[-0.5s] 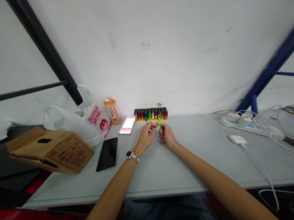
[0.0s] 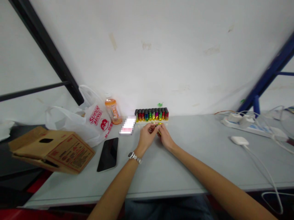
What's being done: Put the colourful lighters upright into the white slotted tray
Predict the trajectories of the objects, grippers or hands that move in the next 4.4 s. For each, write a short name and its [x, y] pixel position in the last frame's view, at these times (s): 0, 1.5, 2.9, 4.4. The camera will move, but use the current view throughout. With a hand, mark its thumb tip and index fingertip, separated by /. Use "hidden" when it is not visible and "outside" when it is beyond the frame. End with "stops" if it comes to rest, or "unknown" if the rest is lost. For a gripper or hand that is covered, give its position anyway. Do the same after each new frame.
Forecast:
pink and yellow gradient lighter: hidden [145, 134] [162, 128] [160, 127]
dark multicoloured metallic lighter: [159, 130] [140, 114] stops
left hand: [159, 126]/[157, 126] [142, 115]/[144, 116] [149, 127]/[152, 128] [152, 131]/[155, 131]

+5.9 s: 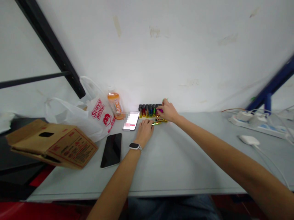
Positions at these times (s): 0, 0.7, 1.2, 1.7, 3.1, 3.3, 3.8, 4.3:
green and yellow gradient lighter: hidden [159, 128] [159, 126] [159, 127] [155, 128] [155, 128] [154, 111] [154, 112]
left hand: [153, 127]/[154, 124] [157, 125]/[156, 126] [159, 120]/[160, 127] [159, 121]/[159, 134] [147, 118]/[158, 131] [147, 118]/[157, 127] [148, 118]/[155, 127] [148, 119]/[155, 128]
right hand: [157, 111]/[157, 110] [165, 124]/[165, 128] [161, 125]/[161, 132] [161, 125]/[160, 134] [155, 126]/[156, 125] [156, 121]/[156, 119] [153, 109]/[152, 108] [154, 109]/[153, 108]

